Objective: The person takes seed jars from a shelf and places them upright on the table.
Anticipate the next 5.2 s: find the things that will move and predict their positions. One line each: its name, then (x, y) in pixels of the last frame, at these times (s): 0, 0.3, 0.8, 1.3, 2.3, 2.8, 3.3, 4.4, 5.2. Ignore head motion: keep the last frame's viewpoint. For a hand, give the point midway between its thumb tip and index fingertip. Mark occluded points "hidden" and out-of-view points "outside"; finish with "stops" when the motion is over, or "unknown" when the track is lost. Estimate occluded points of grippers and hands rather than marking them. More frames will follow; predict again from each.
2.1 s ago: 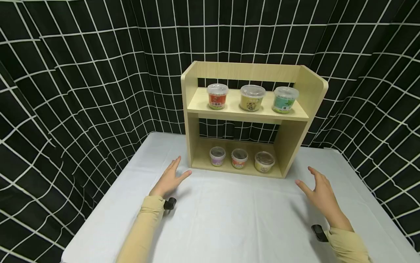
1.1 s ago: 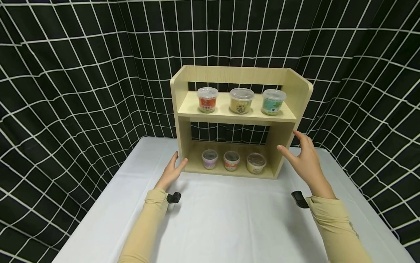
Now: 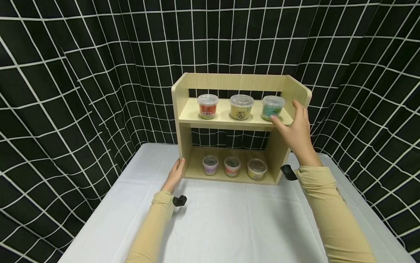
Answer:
seed jar with teal label: (272, 107) (272, 107) (272, 107) (272, 107) (276, 105) (268, 108) (238, 131) (210, 178) (206, 186)
right hand: (288, 107) (284, 104) (283, 102) (280, 103) (284, 101) (276, 107) (245, 130) (215, 177) (210, 187)

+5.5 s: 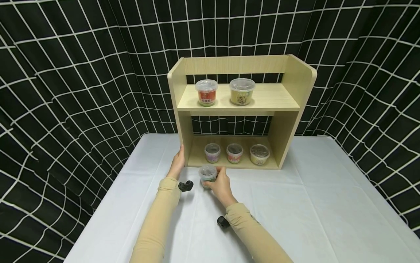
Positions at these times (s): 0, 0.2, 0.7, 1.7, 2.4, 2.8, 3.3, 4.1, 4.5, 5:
right hand: (213, 176) (214, 176) (215, 178) (228, 171) (244, 132) (251, 113) (257, 95) (253, 88) (251, 87) (249, 87)

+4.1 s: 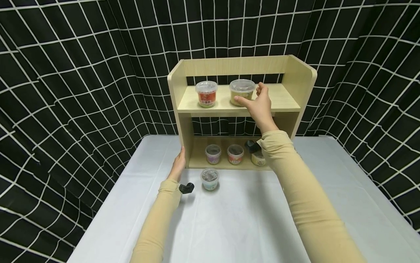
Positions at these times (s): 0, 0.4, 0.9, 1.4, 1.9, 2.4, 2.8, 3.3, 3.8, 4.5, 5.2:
wide seed jar with yellow label: (242, 92) (242, 92) (242, 92) (243, 93) (243, 92) (240, 102) (239, 122) (239, 147) (239, 164) (238, 172) (238, 176)
right hand: (252, 89) (251, 87) (249, 88) (249, 88) (251, 87) (247, 98) (247, 119) (247, 144) (246, 163) (245, 171) (245, 176)

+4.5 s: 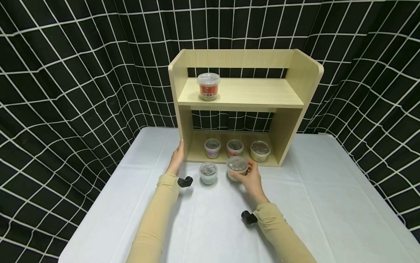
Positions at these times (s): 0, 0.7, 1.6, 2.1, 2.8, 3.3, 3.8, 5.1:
right hand: (244, 167) (244, 172) (244, 174) (245, 171) (246, 122) (239, 89) (223, 78) (216, 82)

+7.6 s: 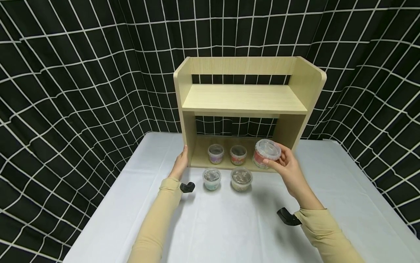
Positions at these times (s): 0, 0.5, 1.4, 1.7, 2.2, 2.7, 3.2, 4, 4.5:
seed jar with red label: (266, 153) (269, 170) (270, 183) stops
right hand: (274, 152) (277, 168) (277, 180) (276, 181) (275, 182) (276, 183) (282, 177) (280, 150) (274, 145)

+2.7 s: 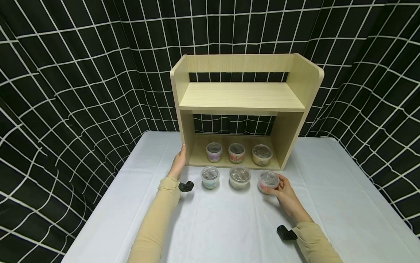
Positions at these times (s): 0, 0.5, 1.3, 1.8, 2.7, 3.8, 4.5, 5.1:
wide seed jar with pale yellow and orange label: (262, 155) (262, 155) (262, 155) (262, 155) (261, 155) (262, 154) (263, 145) (258, 140)
right hand: (274, 181) (281, 175) (278, 148) (272, 143) (271, 150) (269, 153) (270, 142) (266, 136)

